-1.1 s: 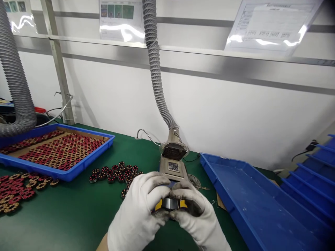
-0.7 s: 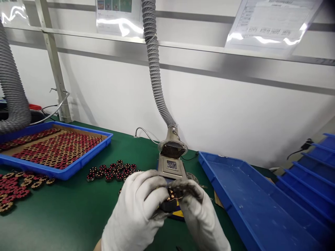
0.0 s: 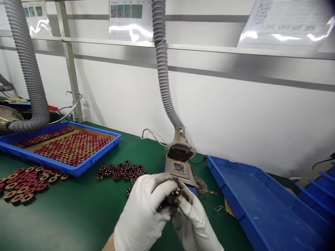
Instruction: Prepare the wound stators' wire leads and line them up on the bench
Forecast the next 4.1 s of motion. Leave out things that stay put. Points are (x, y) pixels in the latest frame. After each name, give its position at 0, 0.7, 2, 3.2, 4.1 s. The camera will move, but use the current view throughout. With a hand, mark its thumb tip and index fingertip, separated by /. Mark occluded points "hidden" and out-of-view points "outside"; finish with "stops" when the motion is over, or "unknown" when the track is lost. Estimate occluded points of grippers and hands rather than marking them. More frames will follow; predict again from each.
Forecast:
round stator with copper windings: (173, 196) (169, 196) (164, 199) (167, 194) (167, 202)
left hand: (166, 199)/(177, 185) (155, 190)/(165, 189) (155, 192)/(161, 189) (167, 195)/(171, 177) (165, 191)/(165, 177)
right hand: (176, 195)/(174, 179) (174, 197)/(172, 182) (174, 199)/(166, 182) (166, 204)/(176, 197) (161, 212)/(175, 203)

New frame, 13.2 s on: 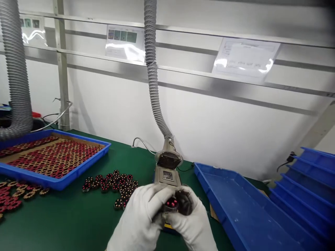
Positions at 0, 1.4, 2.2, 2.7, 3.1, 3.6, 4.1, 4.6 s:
round stator with red windings: (171, 204) (158, 191) (151, 194) (154, 193) (149, 197) (149, 195) (155, 191) (152, 194)
left hand: (160, 208)/(173, 189) (153, 199)/(159, 185) (144, 195)/(151, 191) (156, 201)/(157, 188) (140, 189)/(145, 190) (136, 188)/(140, 182) (143, 200)/(148, 180) (134, 190)/(140, 182)
right hand: (163, 216)/(172, 190) (160, 191)/(158, 180) (156, 193)/(155, 183) (162, 192)/(156, 186) (156, 195)/(151, 187) (154, 194)/(150, 186) (164, 189)/(155, 185) (161, 194)/(153, 186)

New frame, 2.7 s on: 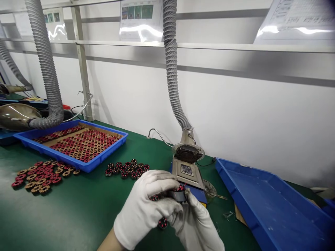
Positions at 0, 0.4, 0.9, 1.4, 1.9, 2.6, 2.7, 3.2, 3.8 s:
round stator with red windings: (177, 192) (172, 196) (172, 192) (179, 190) (176, 193) (180, 201) (178, 202) (168, 201) (176, 199)
left hand: (180, 202)/(182, 188) (161, 186)/(167, 187) (156, 183)/(162, 178) (165, 197)/(170, 177) (155, 186)/(161, 178) (163, 199)/(173, 197) (163, 200)/(172, 203) (168, 187)/(173, 180) (161, 188)/(160, 173)
right hand: (187, 192)/(180, 183) (180, 196)/(174, 184) (178, 194)/(171, 182) (190, 190)/(179, 184) (187, 195)/(176, 183) (190, 204)/(182, 186) (187, 203)/(181, 185) (166, 207)/(176, 200) (171, 203)/(189, 204)

